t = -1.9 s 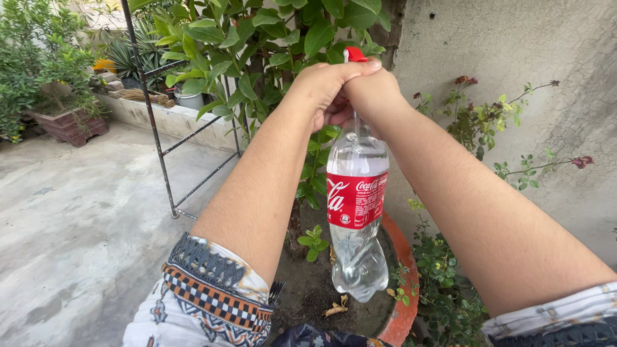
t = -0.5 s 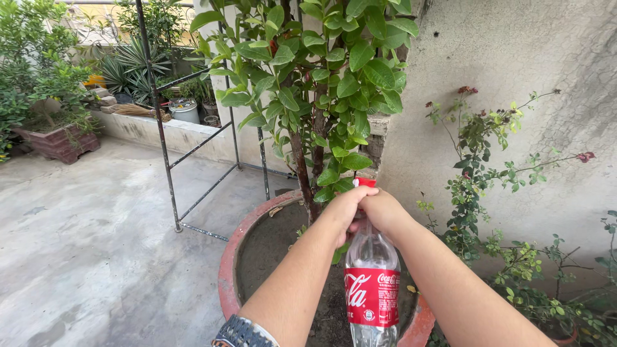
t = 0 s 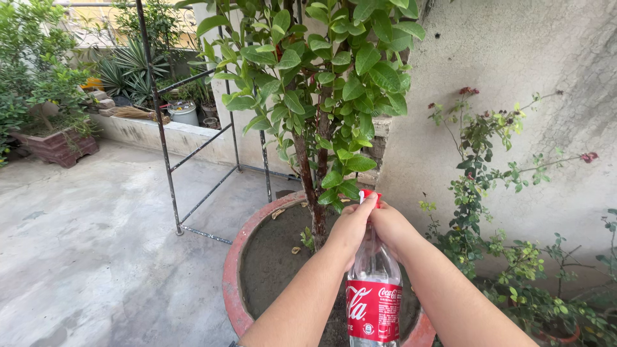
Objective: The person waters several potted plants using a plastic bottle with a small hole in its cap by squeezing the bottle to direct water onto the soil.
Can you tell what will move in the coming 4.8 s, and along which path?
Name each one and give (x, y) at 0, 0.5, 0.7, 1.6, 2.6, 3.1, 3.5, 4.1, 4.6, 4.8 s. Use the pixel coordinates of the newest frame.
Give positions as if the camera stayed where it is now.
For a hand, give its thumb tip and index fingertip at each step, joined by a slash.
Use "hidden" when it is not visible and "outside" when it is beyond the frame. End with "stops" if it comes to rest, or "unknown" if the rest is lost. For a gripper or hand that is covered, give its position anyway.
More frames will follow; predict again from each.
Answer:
clear Coca-Cola bottle with red spray nozzle: (373, 293) (355, 264) (349, 258) (312, 223) (290, 227) (288, 232) (288, 231) (299, 230) (292, 232) (286, 236)
left hand: (372, 195)/(373, 210) (357, 185)/(353, 187) (355, 187)/(334, 191) (327, 155)/(309, 154) (304, 158)/(291, 153) (296, 165)/(279, 161) (297, 165)/(284, 164) (310, 164)/(299, 160) (303, 166)/(291, 158) (298, 170)/(287, 162)
right hand: (365, 207)/(358, 209) (361, 172)/(347, 178) (351, 161)/(338, 171) (316, 117)/(296, 140) (294, 128)/(280, 148) (286, 137)/(273, 153) (289, 137)/(274, 154) (304, 133)/(286, 149) (300, 136)/(284, 154) (295, 143)/(280, 160)

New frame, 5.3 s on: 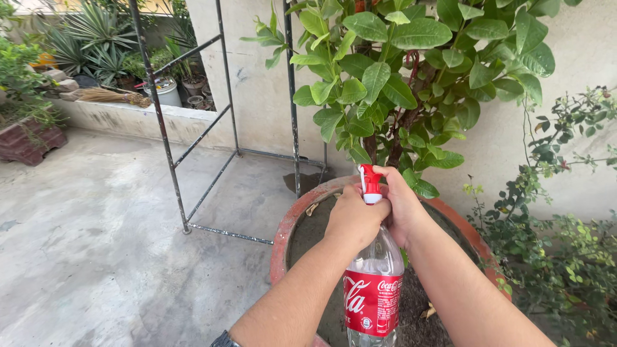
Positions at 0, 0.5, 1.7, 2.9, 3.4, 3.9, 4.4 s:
clear Coca-Cola bottle with red spray nozzle: (373, 285) (374, 297) (446, 279) (478, 267) (475, 263) (453, 265) (391, 256)
left hand: (386, 203)/(360, 194) (388, 217)/(362, 208) (450, 196)/(417, 189) (492, 180)/(465, 175) (482, 180)/(451, 173) (458, 176)/(427, 172) (405, 162)/(372, 162)
right hand: (378, 168)/(356, 188) (381, 181)/(360, 202) (440, 161)/(417, 182) (481, 144)/(448, 168) (478, 142)/(447, 167) (451, 141)/(425, 164) (397, 130)/(372, 150)

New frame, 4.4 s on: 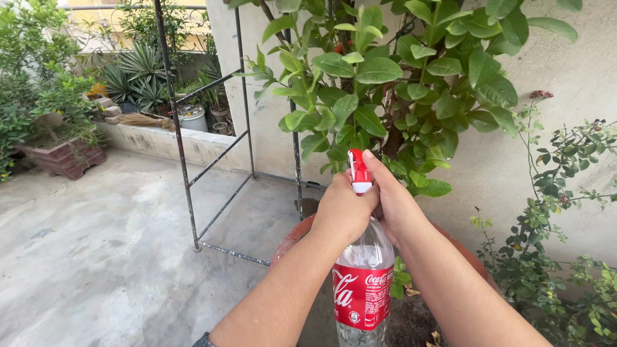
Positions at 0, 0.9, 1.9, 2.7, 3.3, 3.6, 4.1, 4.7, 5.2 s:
clear Coca-Cola bottle with red spray nozzle: (362, 280) (305, 270) (316, 292) (331, 313) (275, 281) (261, 271) (266, 250) (284, 235) (272, 222)
left hand: (377, 186)/(351, 185) (324, 177)/(308, 174) (331, 198)/(317, 194) (341, 219)/(328, 212) (299, 191)/(293, 183) (289, 186)/(288, 180) (295, 172)/(294, 167) (313, 161)/(310, 158) (302, 153)/(305, 151)
right hand: (370, 156)/(349, 173) (319, 151)/(304, 167) (326, 170)/(310, 187) (334, 188)/(322, 202) (294, 162)/(287, 175) (286, 157)/(284, 168) (294, 143)/(290, 155) (311, 134)/(305, 145) (305, 130)/(302, 142)

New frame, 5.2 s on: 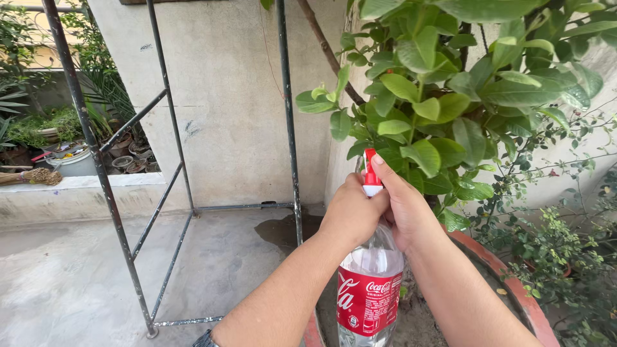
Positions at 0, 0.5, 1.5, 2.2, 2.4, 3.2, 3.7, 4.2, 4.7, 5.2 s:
clear Coca-Cola bottle with red spray nozzle: (369, 283) (347, 257) (371, 269) (413, 317) (421, 338) outside outside outside outside outside
left hand: (388, 190)/(366, 184) (365, 176)/(346, 171) (386, 159)/(357, 158) (431, 202)/(386, 193) (446, 211)/(391, 197) (434, 277)/(394, 230) (472, 258)/(436, 227) (516, 221)/(499, 196) (540, 224)/(520, 205) (553, 235)/(525, 214)
right hand: (382, 161)/(365, 175) (365, 149)/(348, 165) (389, 125)/(357, 145) (425, 167)/(401, 168) (439, 179)/(419, 180) (407, 268)/(411, 235) (448, 258)/(453, 237) (528, 227)/(529, 206) (553, 236)/(553, 214) (587, 242)/(584, 223)

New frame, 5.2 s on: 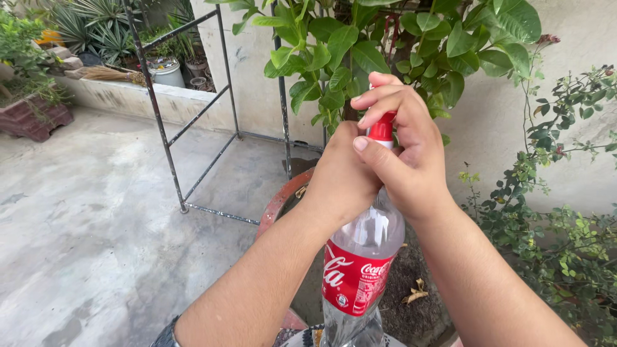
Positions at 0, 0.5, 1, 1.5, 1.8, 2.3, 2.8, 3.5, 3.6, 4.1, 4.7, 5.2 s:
clear Coca-Cola bottle with red spray nozzle: (361, 258) (347, 269) (347, 208) (396, 198) (441, 184) (530, 184) (546, 150) (533, 136) (525, 137) (472, 150) (397, 167) (360, 171)
left hand: (389, 159)/(381, 140) (404, 149)/(402, 122) (402, 77)/(408, 51) (449, 53)/(417, 49) (499, 27)/(442, 35) (604, 19)/(531, 29) outside outside outside outside outside/(368, 8) outside/(344, 10)
right hand: (358, 145)/(367, 131) (345, 153)/(359, 126) (357, 54)/(364, 53) outside/(427, 26) outside outside outside outside outside outside outside outside

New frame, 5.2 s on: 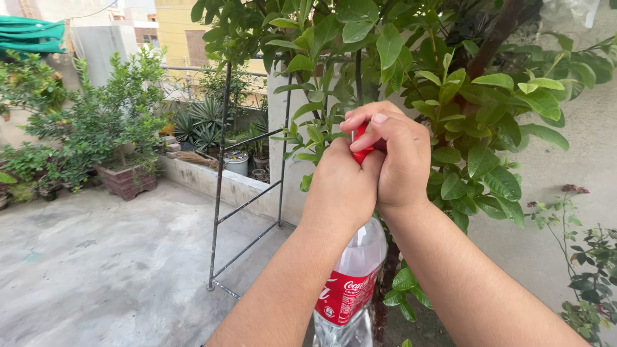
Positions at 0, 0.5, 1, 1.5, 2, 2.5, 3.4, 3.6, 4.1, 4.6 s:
clear Coca-Cola bottle with red spray nozzle: (349, 278) (346, 288) (397, 321) outside outside outside outside outside outside outside
left hand: (375, 150)/(357, 154) (398, 168)/(383, 171) (438, 183)/(431, 192) (512, 228)/(510, 253) (550, 261)/(511, 262) (609, 292)/(550, 283) (543, 316)/(492, 309) (512, 332)/(475, 335) outside outside
right hand: (384, 124)/(360, 149) (400, 145)/(375, 164) (445, 156)/(418, 175) (514, 199)/(491, 213) (544, 228)/(542, 244) (597, 263)/(609, 282) (525, 287)/(525, 297) (501, 304)/(501, 313) (482, 329)/(484, 340) (473, 325)/(476, 335)

